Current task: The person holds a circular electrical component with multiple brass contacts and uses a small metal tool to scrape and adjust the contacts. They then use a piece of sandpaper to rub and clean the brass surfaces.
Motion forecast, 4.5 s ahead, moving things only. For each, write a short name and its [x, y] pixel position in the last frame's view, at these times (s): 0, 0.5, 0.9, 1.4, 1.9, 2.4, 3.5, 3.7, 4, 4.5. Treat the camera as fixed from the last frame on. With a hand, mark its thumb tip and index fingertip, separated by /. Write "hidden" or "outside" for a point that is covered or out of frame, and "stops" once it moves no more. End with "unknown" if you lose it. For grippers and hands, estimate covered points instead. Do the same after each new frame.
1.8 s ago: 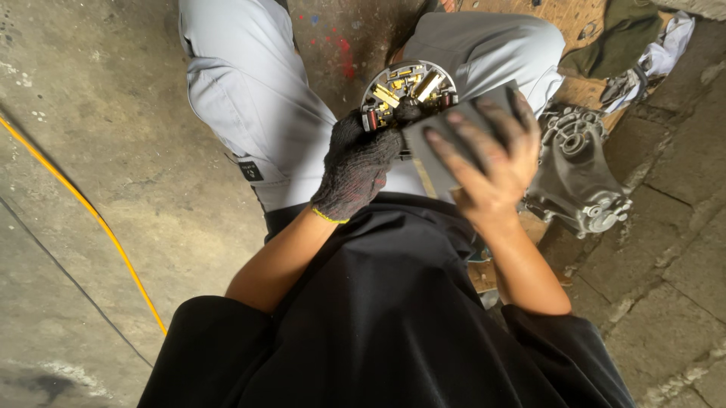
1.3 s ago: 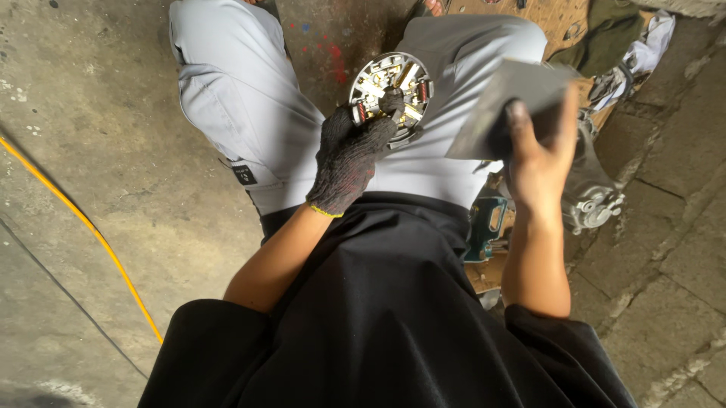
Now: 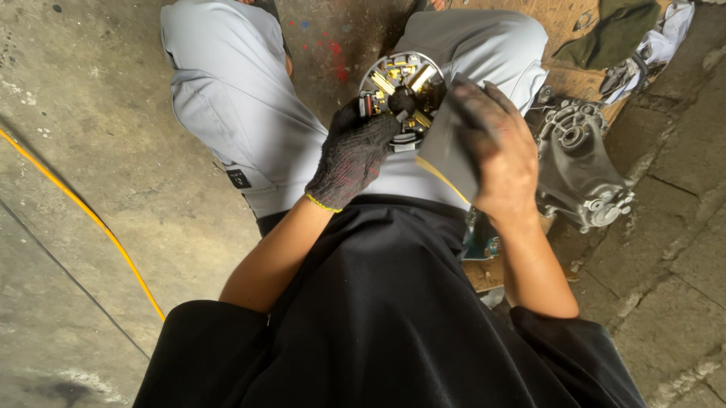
round brush holder with brass contacts: [402, 100] [415, 105] [419, 109] [414, 110] [397, 105] [386, 103] [382, 67] [383, 77] [378, 77] [373, 78]
folded gray sandpaper: [459, 142] [447, 140] [453, 142] [593, 105] [437, 121] [427, 105] [431, 111] [438, 121] [434, 121] [434, 99]
left hand: [396, 122]/[400, 112] [406, 125]/[403, 133] [407, 129]/[401, 124] [408, 134]/[408, 128] [388, 143]/[393, 126] [348, 127]/[339, 98] [386, 102]/[389, 66] [385, 117]/[392, 87] [385, 123]/[386, 100] [388, 122]/[387, 99]
right hand: [456, 135]/[466, 126] [420, 162]/[422, 135] [426, 154]/[425, 136] [573, 112]/[574, 103] [447, 110]/[436, 101] [427, 95]/[413, 82] [433, 88]/[399, 60] [441, 104]/[411, 78] [437, 102]/[409, 79] [435, 97]/[414, 67]

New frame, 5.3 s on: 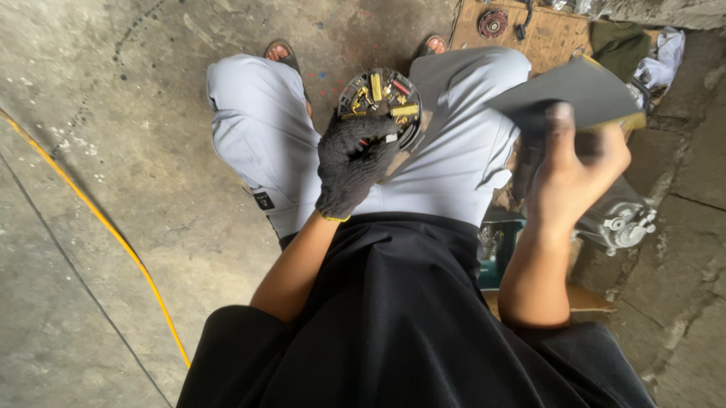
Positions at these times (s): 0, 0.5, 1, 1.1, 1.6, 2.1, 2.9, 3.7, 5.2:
round brush holder with brass contacts: [380, 107] [384, 117] [388, 126] [385, 123] [420, 129] [414, 111] [412, 116] [400, 152] [380, 148]
folded gray sandpaper: [567, 100] [439, 183] [427, 173] [417, 181] [466, 138] [461, 135] [457, 148] [434, 111] [431, 121]
left hand: [392, 143]/[387, 126] [405, 162]/[403, 139] [411, 171]/[402, 139] [406, 165]/[401, 138] [412, 151]/[414, 126] [408, 152]/[397, 118] [406, 151]/[403, 121] [377, 137]/[391, 102] [387, 160]/[399, 132]
right hand: [527, 121]/[527, 111] [417, 186]/[436, 154] [413, 168]/[423, 141] [413, 169]/[420, 146] [457, 145]/[457, 133] [457, 139]/[448, 126] [453, 149]/[448, 137] [423, 141]/[401, 116] [418, 127]/[408, 105]

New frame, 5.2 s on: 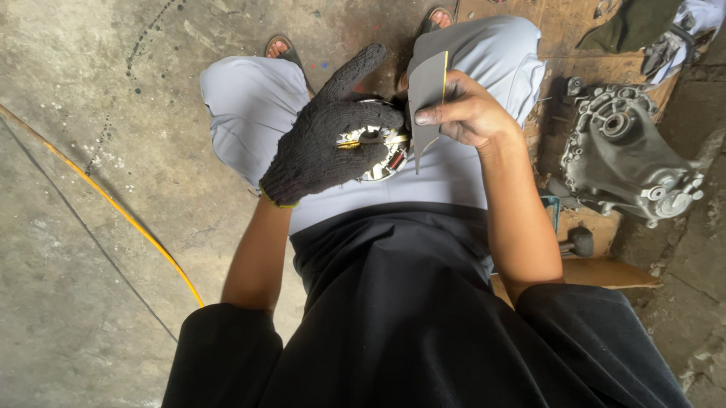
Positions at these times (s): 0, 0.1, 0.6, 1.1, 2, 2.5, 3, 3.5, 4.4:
round brush holder with brass contacts: [374, 138] [376, 136] [377, 133] [366, 142] [382, 142] [395, 147] [401, 149] [402, 145] [411, 148]
folded gray sandpaper: [427, 104] [431, 102] [434, 100] [424, 108] [443, 110] [471, 149] [480, 127] [533, 97] [483, 111]
left hand: [382, 150]/[391, 121] [388, 146]/[397, 118] [388, 145]/[393, 121] [374, 150]/[386, 121] [395, 147]/[404, 118] [401, 152]/[412, 113] [411, 160]/[422, 123] [417, 154]/[429, 123] [429, 154]/[427, 106]
right hand: [413, 112]/[401, 89] [416, 111]/[403, 87] [420, 110]/[406, 82] [414, 119]/[398, 91] [434, 127]/[419, 96] [470, 142]/[466, 127] [477, 132]/[471, 114] [524, 118]/[515, 93] [468, 149]/[427, 139]

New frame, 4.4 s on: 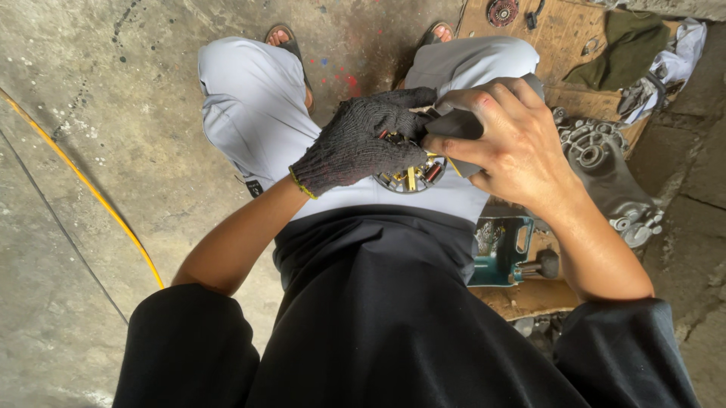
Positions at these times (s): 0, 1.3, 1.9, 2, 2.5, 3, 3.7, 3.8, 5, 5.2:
folded gray sandpaper: [482, 125] [466, 155] [464, 156] [474, 140] [466, 149] [460, 154] [522, 103] [474, 139] [465, 140] [465, 141]
left hand: [426, 160]/[429, 113] [421, 148]/[436, 124] [419, 149]/[435, 123] [419, 149]/[436, 123] [418, 146]/[434, 123] [417, 148]/[437, 120] [422, 153]/[439, 124] [416, 148]/[438, 119] stops
right hand: [463, 160]/[427, 145] [436, 165]/[435, 149] [442, 169]/[435, 149] [440, 170]/[432, 149] [432, 164]/[430, 150] [432, 161]/[434, 148] [477, 122]/[481, 107] [445, 153]/[438, 137] [431, 161]/[429, 149] [433, 158]/[429, 149]

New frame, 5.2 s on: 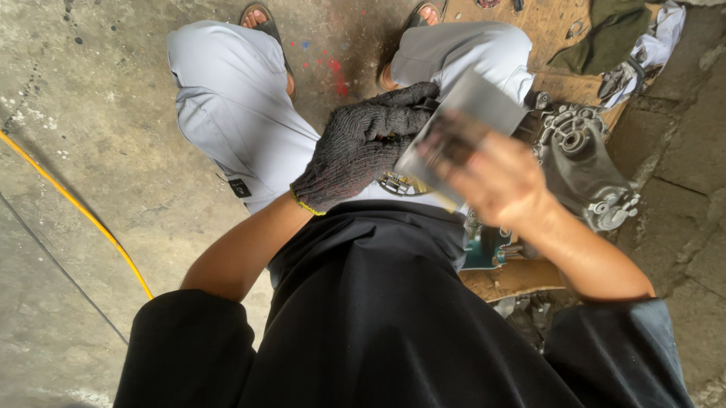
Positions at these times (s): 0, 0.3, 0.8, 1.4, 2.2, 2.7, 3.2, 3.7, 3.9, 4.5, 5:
round brush holder with brass contacts: [404, 160] [400, 159] [401, 159] [401, 161] [411, 146] [412, 153] [416, 144] [412, 155] [411, 156] [419, 150] [415, 156]
folded gray sandpaper: [461, 138] [460, 132] [455, 140] [456, 145] [461, 156] [466, 152] [549, 104] [466, 122] [462, 129] [530, 90] [475, 134]
left hand: [411, 142]/[431, 111] [405, 144]/[425, 116] [407, 140]/[428, 110] [409, 145]/[429, 116] [418, 153]/[429, 118] [421, 160]/[434, 130] [416, 146]/[433, 116] [409, 134]/[425, 100] [407, 139]/[425, 102] [416, 153]/[429, 121] [420, 161]/[433, 130]
right hand: [427, 156]/[423, 146] [427, 155]/[422, 143] [430, 151]/[422, 142] [449, 152]/[442, 133] [467, 151]/[460, 139] [470, 151]/[464, 139] [518, 119]/[512, 103] [443, 140]/[427, 123] [439, 143]/[427, 133] [492, 116]/[486, 94] [480, 132]/[466, 113]

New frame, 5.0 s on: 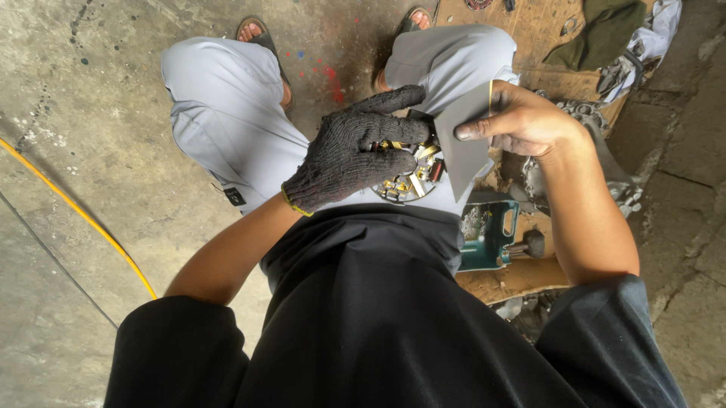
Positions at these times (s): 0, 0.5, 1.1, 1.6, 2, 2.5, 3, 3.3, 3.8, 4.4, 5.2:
folded gray sandpaper: [465, 136] [463, 138] [457, 139] [450, 134] [445, 131] [439, 133] [442, 127] [443, 129] [446, 131] [445, 138] [441, 140]
left hand: [408, 164]/[419, 134] [409, 167]/[419, 133] [403, 146]/[417, 115] [397, 148]/[416, 106] [400, 142]/[413, 102] [401, 133]/[417, 102] [393, 141]/[415, 94] [391, 149]/[415, 98] [398, 134]/[416, 96] [397, 143]/[415, 100] [397, 142]/[418, 103]
right hand: [471, 133]/[456, 116] [466, 132]/[454, 115] [434, 161]/[420, 141] [427, 154]/[418, 137] [427, 147]/[412, 134] [440, 136]/[416, 142] [428, 137]/[412, 135] [429, 141]/[413, 133] [429, 146]/[415, 138] stops

